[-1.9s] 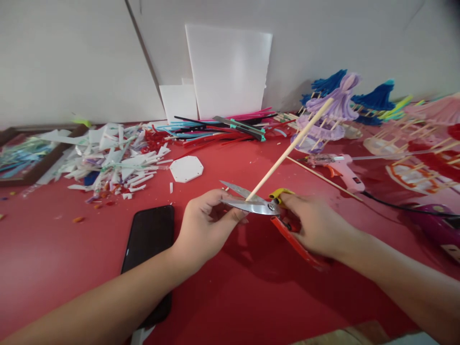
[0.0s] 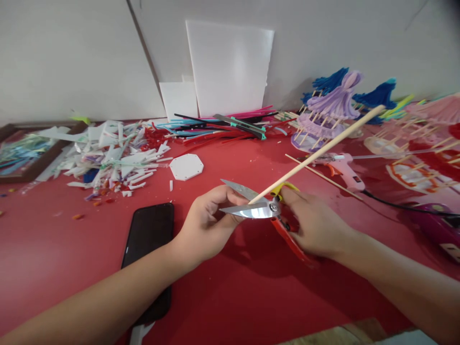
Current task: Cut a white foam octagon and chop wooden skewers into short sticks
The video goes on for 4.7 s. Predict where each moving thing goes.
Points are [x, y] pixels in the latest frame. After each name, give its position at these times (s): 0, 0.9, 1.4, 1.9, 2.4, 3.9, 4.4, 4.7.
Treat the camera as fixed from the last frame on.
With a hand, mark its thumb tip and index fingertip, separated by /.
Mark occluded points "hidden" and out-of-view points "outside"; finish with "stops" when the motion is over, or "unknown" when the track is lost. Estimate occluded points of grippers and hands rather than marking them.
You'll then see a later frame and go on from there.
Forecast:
scissors with red and yellow handles: [276, 209] [276, 209] [269, 198] [285, 182] [274, 186] stops
long wooden skewer: [313, 157] [313, 155] [276, 143] [228, 127] [286, 190] [286, 217] stops
left hand: [246, 212]/[247, 214] [242, 213]/[248, 214] [254, 196]/[240, 204] [223, 176]/[222, 187] [241, 208]/[244, 213] [241, 227]/[244, 240] stops
right hand: [276, 218]/[277, 208] [276, 220]/[278, 210] [263, 216]/[265, 190] [275, 194]/[294, 192] [291, 203]/[304, 221] [273, 220]/[271, 234] stops

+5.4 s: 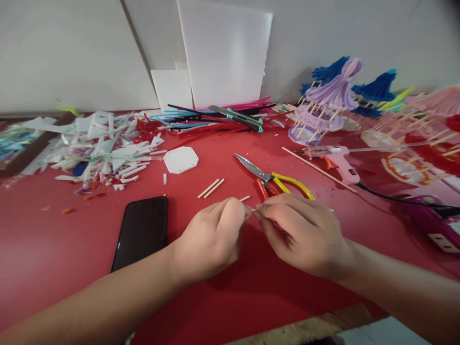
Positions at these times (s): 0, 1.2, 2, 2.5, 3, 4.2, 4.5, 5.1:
long wooden skewer: [280, 211] [286, 212] [304, 145] [267, 171] [251, 185] [249, 184] [251, 193] [252, 188]
left hand: [233, 222]/[243, 233] [236, 217]/[245, 231] [216, 198]/[230, 189] [241, 196]/[242, 200] [245, 204]/[246, 207] [247, 203]/[248, 201] [248, 207]/[244, 208] [250, 207]/[248, 208]
right hand: [266, 215]/[263, 226] [268, 218]/[265, 229] [281, 169]/[274, 169] [252, 199]/[252, 192] [255, 205]/[248, 208] [246, 203]/[246, 210] [246, 205]/[249, 215] [247, 205]/[250, 215]

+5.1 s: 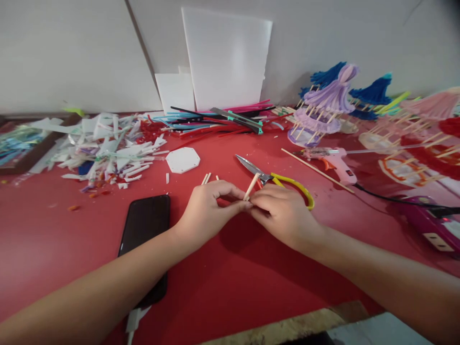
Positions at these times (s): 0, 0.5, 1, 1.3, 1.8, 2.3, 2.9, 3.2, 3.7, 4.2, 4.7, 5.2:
scissors with red and yellow handles: [269, 179] [269, 180] [308, 185] [307, 203] [301, 208] [296, 205] [295, 205] [296, 206] [295, 205] [291, 204] [291, 204] [292, 191]
long wooden skewer: [252, 187] [252, 190] [253, 192] [252, 193] [254, 194] [252, 192] [253, 192] [253, 192] [252, 190] [253, 191] [254, 189] [265, 160]
right hand: [247, 203]/[250, 214] [291, 201]/[292, 198] [298, 208]/[319, 198] [303, 223]/[323, 208] [297, 219]/[308, 204] [293, 215]/[312, 204] [295, 213]/[311, 203] [296, 213]/[308, 204] [302, 205]/[309, 205] [292, 208]/[303, 202] [301, 202]/[306, 205] [294, 195]/[311, 202]

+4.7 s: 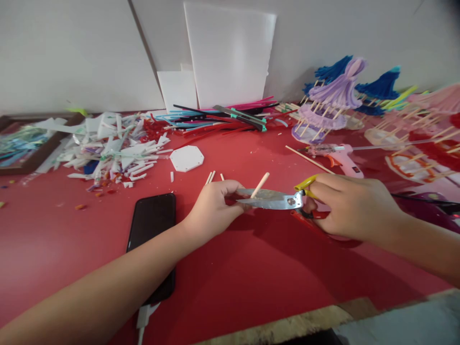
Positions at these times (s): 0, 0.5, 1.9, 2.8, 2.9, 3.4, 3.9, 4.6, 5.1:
scissors with red and yellow handles: [298, 201] [298, 188] [277, 201] [277, 201] [277, 201] [277, 205] [278, 207] [278, 206] [278, 203]
long wooden skewer: [259, 186] [271, 157] [271, 179] [271, 179] [274, 181] [278, 186] [281, 188] [281, 189] [279, 183]
left hand: [250, 206]/[251, 207] [254, 196]/[250, 201] [248, 204]/[250, 201] [252, 208]/[251, 203] [255, 207]/[253, 205] [252, 207]/[253, 207] [252, 206]/[253, 209] [250, 203]/[252, 210] [246, 206]/[253, 205]
right hand: [308, 199]/[312, 202] [300, 192]/[318, 199] [277, 211]/[278, 199] [277, 210]/[281, 201] [278, 210]/[281, 200] [280, 215]/[275, 200] [280, 213]/[277, 203] stops

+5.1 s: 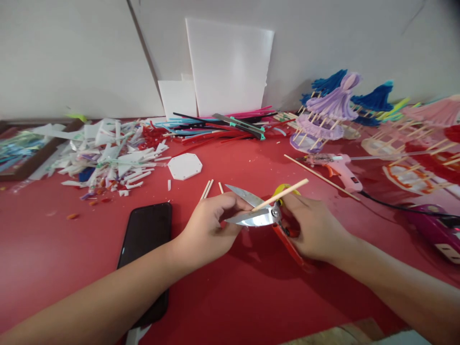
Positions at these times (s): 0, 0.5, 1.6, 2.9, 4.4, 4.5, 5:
scissors with red and yellow handles: [277, 214] [276, 212] [279, 217] [286, 189] [276, 184] stops
long wooden skewer: [279, 196] [276, 197] [283, 201] [250, 173] [258, 215] stops
left hand: [245, 218]/[252, 218] [239, 220]/[254, 217] [251, 218]/[257, 226] [236, 195]/[236, 201] [237, 227]/[243, 229] stops
right hand: [280, 223]/[279, 214] [276, 219]/[278, 208] [279, 224]/[280, 214] [277, 199]/[296, 202] [270, 219]/[264, 231] stops

